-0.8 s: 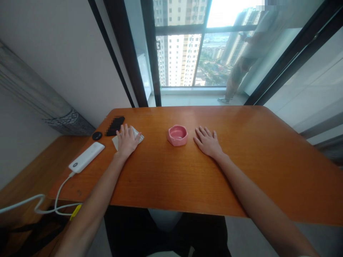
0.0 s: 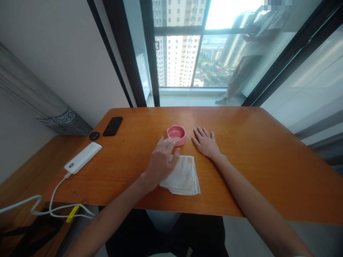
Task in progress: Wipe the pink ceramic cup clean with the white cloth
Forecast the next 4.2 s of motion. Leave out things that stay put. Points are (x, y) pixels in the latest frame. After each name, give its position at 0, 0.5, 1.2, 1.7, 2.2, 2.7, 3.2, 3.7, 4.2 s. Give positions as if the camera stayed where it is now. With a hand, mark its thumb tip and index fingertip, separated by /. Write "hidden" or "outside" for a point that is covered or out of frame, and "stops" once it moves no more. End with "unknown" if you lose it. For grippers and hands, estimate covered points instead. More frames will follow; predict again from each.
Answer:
pink faceted ceramic cup: (176, 135) (176, 135) (176, 135) (176, 135) (176, 135) (175, 133) (174, 132) (177, 144) (176, 149)
white cloth: (182, 175) (182, 175) (182, 175) (174, 193) (223, 118) (174, 135) (172, 138) (186, 142) (187, 151)
left hand: (178, 149)/(178, 139) (159, 137)/(153, 128) (159, 136)/(153, 128) (159, 137)/(153, 128) (159, 136)/(154, 128) (159, 137)/(154, 128) (159, 137)/(154, 129) (179, 162)/(176, 136) (176, 160)/(177, 141)
right hand: (193, 138)/(194, 130) (193, 138)/(194, 129) (193, 145)/(190, 143) (172, 216)/(164, 184) (215, 122)/(212, 125) (174, 148)/(170, 129) (173, 143)/(171, 138) (178, 140)/(178, 138) (186, 140)/(179, 145)

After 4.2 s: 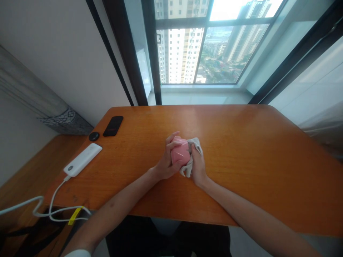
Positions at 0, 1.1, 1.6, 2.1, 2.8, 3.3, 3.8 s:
white cloth: (193, 155) (192, 162) (191, 165) (191, 164) (190, 160) (191, 158) (191, 155)
left hand: (181, 165)/(181, 144) (182, 175)/(184, 155) (184, 178)/(187, 162) (183, 173)/(185, 153) (172, 156)/(182, 144) (173, 160)/(180, 141) (175, 163)/(180, 142)
right hand: (191, 143)/(183, 147) (190, 143)/(184, 150) (193, 142)/(183, 149) (193, 142)/(182, 149) (178, 156)/(179, 162) (180, 151)/(176, 153) (183, 147)/(179, 151)

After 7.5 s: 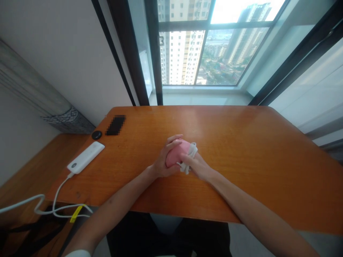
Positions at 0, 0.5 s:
right hand: (176, 157)/(172, 148) (179, 149)/(176, 147)

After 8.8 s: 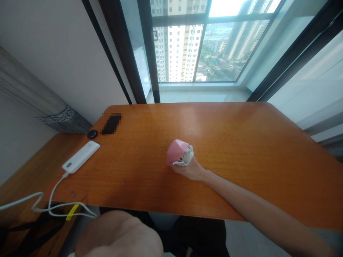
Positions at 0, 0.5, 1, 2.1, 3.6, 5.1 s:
right hand: (168, 167)/(180, 165) (172, 164)/(173, 150) unknown

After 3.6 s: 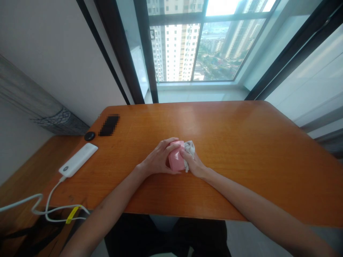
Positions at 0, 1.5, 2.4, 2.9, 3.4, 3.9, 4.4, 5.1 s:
left hand: (180, 177)/(181, 145) (181, 171)/(178, 141) (180, 177)/(179, 141) (180, 169)/(178, 140) (182, 173)/(180, 143) (179, 174)/(180, 144) (180, 175)/(177, 139) (181, 175)/(181, 142)

